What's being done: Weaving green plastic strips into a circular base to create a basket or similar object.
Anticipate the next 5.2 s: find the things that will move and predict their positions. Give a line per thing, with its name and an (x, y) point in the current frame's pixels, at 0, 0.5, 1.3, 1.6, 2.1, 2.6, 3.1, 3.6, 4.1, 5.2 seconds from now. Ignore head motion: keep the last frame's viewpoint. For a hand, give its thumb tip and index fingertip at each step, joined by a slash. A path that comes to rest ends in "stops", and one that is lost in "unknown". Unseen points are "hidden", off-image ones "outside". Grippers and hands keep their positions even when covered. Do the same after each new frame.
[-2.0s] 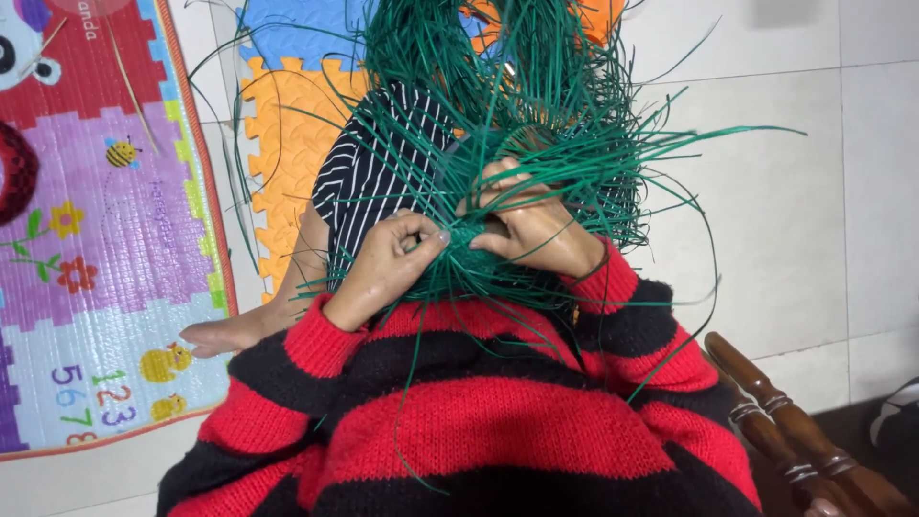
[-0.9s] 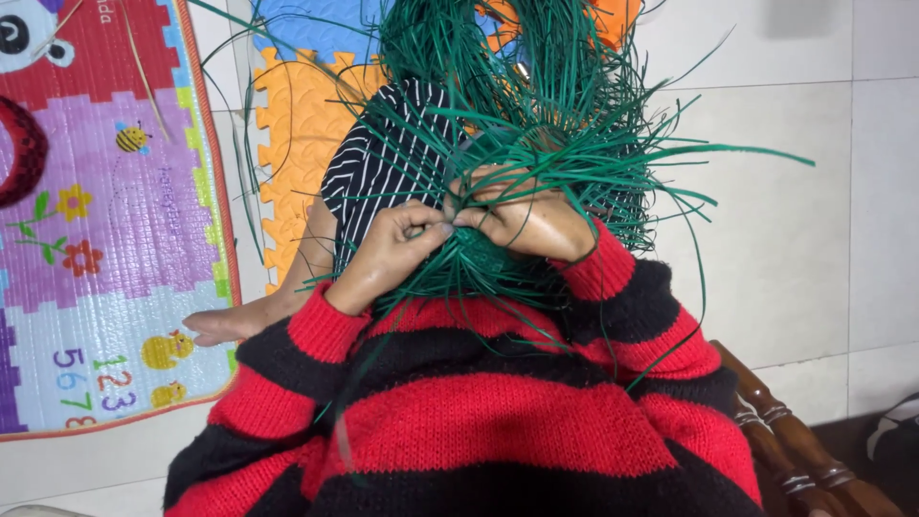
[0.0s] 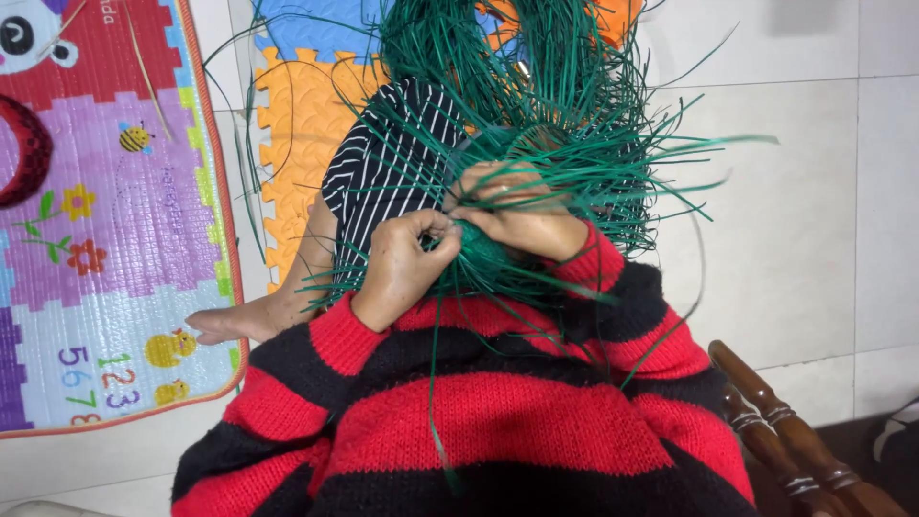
left hand: (456, 240)/(454, 236) (449, 226)/(455, 233) (457, 227)/(455, 233) (453, 227)/(461, 231) (461, 223)/(460, 230) (463, 223)/(463, 228) (458, 217)/(456, 221) (465, 207)/(462, 208) (449, 207)/(444, 216) (464, 195)/(466, 196)
right hand: (455, 214)/(467, 211) (466, 219)/(488, 211) (466, 209)/(492, 206) (474, 227)/(492, 222) (470, 210)/(491, 201) (480, 223)/(481, 216) (466, 206)/(476, 197) (477, 202)/(482, 198) (481, 211)/(482, 203) (481, 201)/(488, 189)

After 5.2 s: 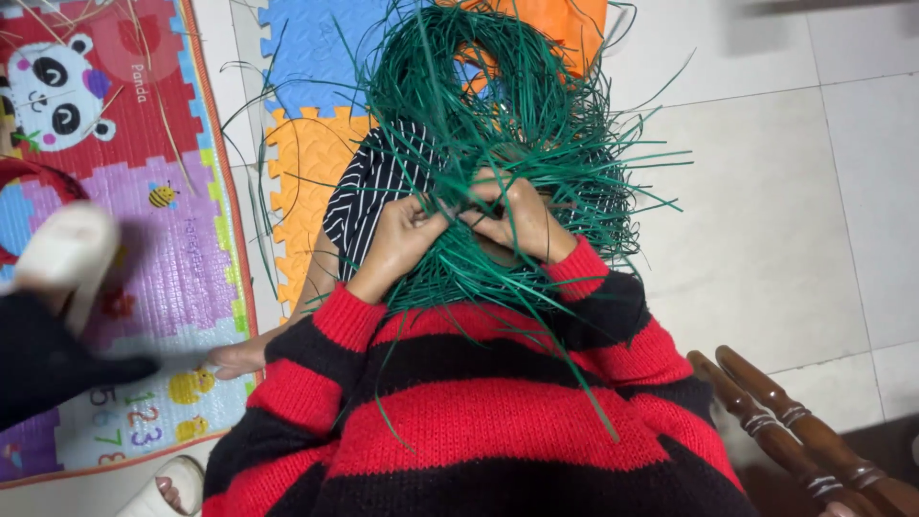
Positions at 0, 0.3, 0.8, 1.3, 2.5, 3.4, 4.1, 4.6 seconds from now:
green woven basket on round wooden mold: (495, 215) (499, 217) (498, 213) (502, 215) (498, 215) (497, 219) (477, 218) (483, 210)
left hand: (449, 214)/(452, 216) (456, 216)/(455, 221) (463, 223)/(452, 230) (458, 210)/(451, 224) (466, 201)/(455, 208) (411, 152)/(411, 167) (469, 278)/(396, 189) (410, 312)/(397, 245)
right hand: (465, 219)/(471, 207) (464, 207)/(464, 205) (463, 203)/(468, 201) (474, 217)/(481, 213) (479, 226)/(488, 222) (563, 356)/(544, 345) (826, 432)/(815, 416) (471, 295)/(448, 203)

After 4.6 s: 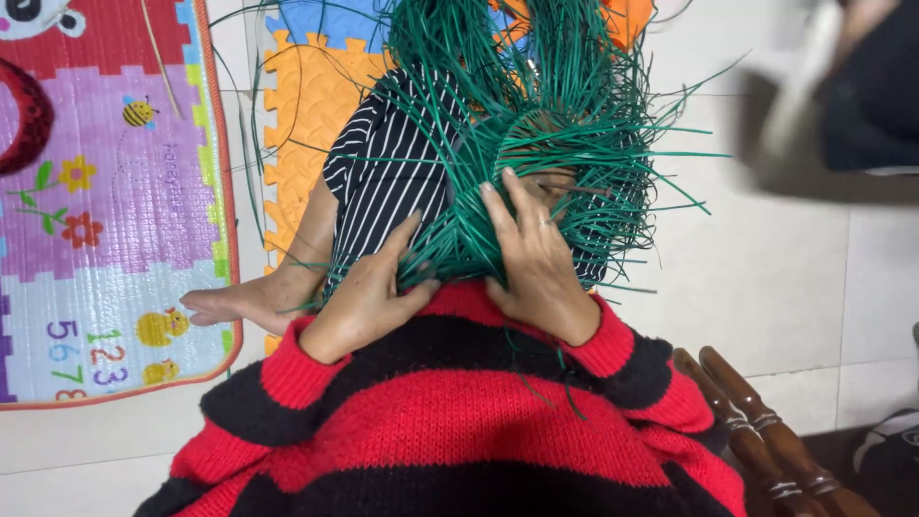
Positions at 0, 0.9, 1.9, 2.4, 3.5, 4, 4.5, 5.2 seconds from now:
green woven basket on round wooden mold: (520, 190) (525, 193) (486, 237) (494, 223) (529, 202) (533, 208) (540, 204) (545, 206)
left hand: (427, 290)/(419, 216) (412, 310)/(396, 314) (461, 264)/(440, 184) (432, 219)/(444, 193) (470, 173)/(478, 165) (483, 168)/(499, 162) (522, 158)/(530, 142) (500, 270)/(489, 258)
right hand: (492, 279)/(486, 178) (451, 289)/(477, 208) (462, 315)/(499, 231) (571, 246)/(558, 246) (651, 173)/(613, 211) (636, 208)/(596, 241) (626, 201)/(591, 235) (540, 296)/(535, 254)

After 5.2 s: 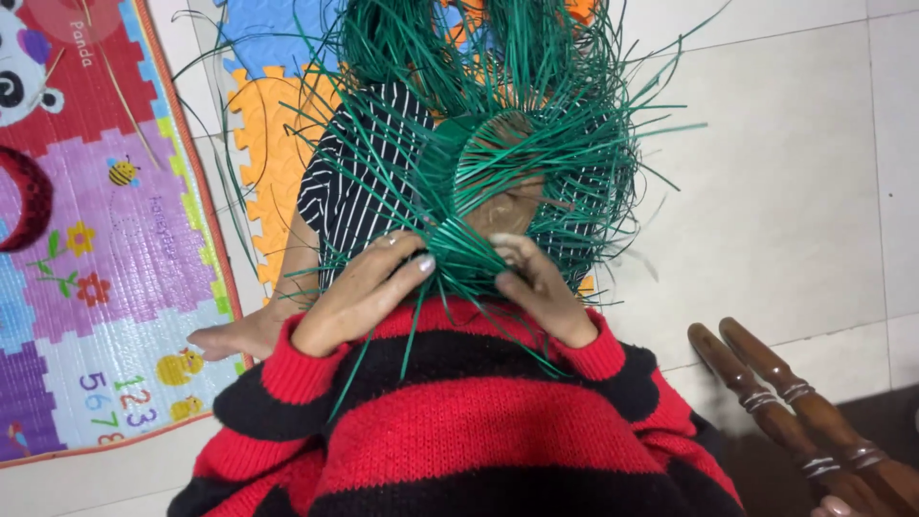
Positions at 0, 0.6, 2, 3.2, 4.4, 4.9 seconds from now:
left hand: (431, 265)/(433, 250) (441, 201)/(444, 206) (435, 196)/(432, 212) (437, 243)/(437, 211) stops
right hand: (496, 282)/(492, 237) (467, 330)/(439, 275) (455, 328)/(445, 297) (479, 301)/(479, 267) (462, 289)/(449, 242) (460, 285)/(445, 243)

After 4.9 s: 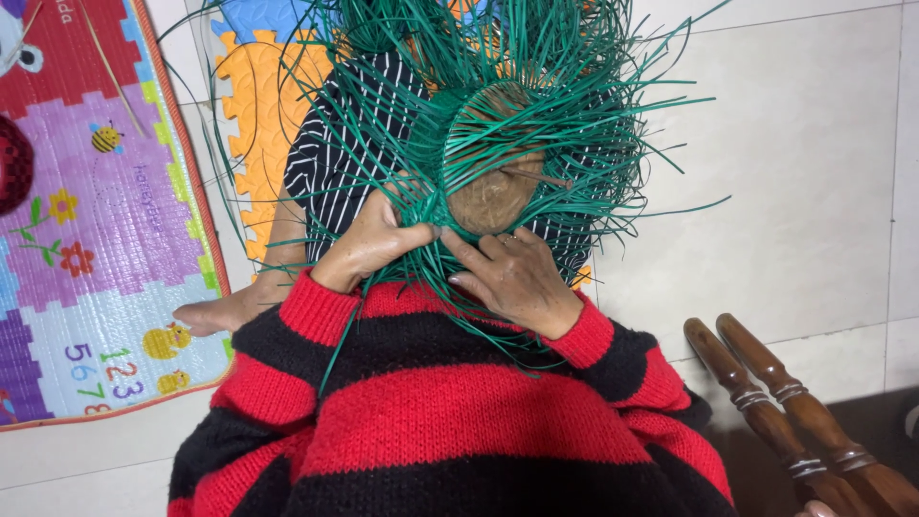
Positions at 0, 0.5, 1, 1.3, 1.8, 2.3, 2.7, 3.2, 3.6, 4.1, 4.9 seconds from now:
green woven basket on round wooden mold: (478, 162) (479, 163) (478, 164) (475, 164) (465, 171) (455, 177) (455, 173) (461, 170) (463, 171) (465, 169) (476, 177)
left hand: (435, 233)/(433, 200) (434, 231)/(433, 200) (437, 221)/(436, 195) (431, 190)/(432, 188) (429, 194)/(427, 190) (433, 197)/(429, 193) (426, 201)/(427, 197) (438, 194)/(431, 185) (435, 194)/(436, 179) (433, 189)/(430, 205) (415, 223)/(410, 223)
right hand: (453, 274)/(438, 230) (453, 249)/(434, 212) (450, 245)/(439, 217) (469, 290)/(489, 274) (447, 186)/(454, 179) (423, 195)/(441, 204) (340, 65)/(331, 64) (433, 197)/(422, 184) (428, 205)/(426, 190) (363, 302)/(361, 293) (330, 340)/(329, 333)

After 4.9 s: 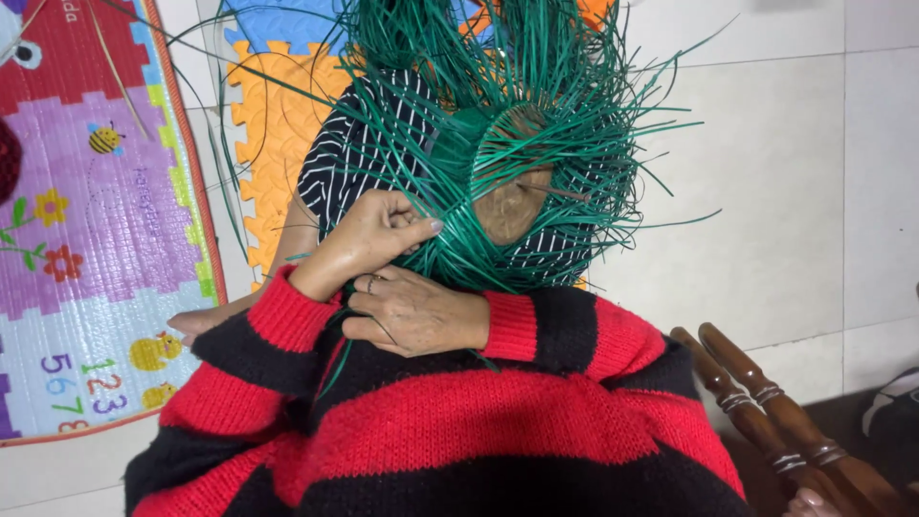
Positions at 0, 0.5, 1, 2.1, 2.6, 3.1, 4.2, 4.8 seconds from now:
right hand: (362, 333)/(356, 328) (492, 231)/(484, 182) (497, 177)/(478, 101) (434, 208)/(449, 201) (437, 210)/(450, 209) (433, 190)/(431, 184) (440, 196)/(456, 188) (446, 203)/(471, 200)

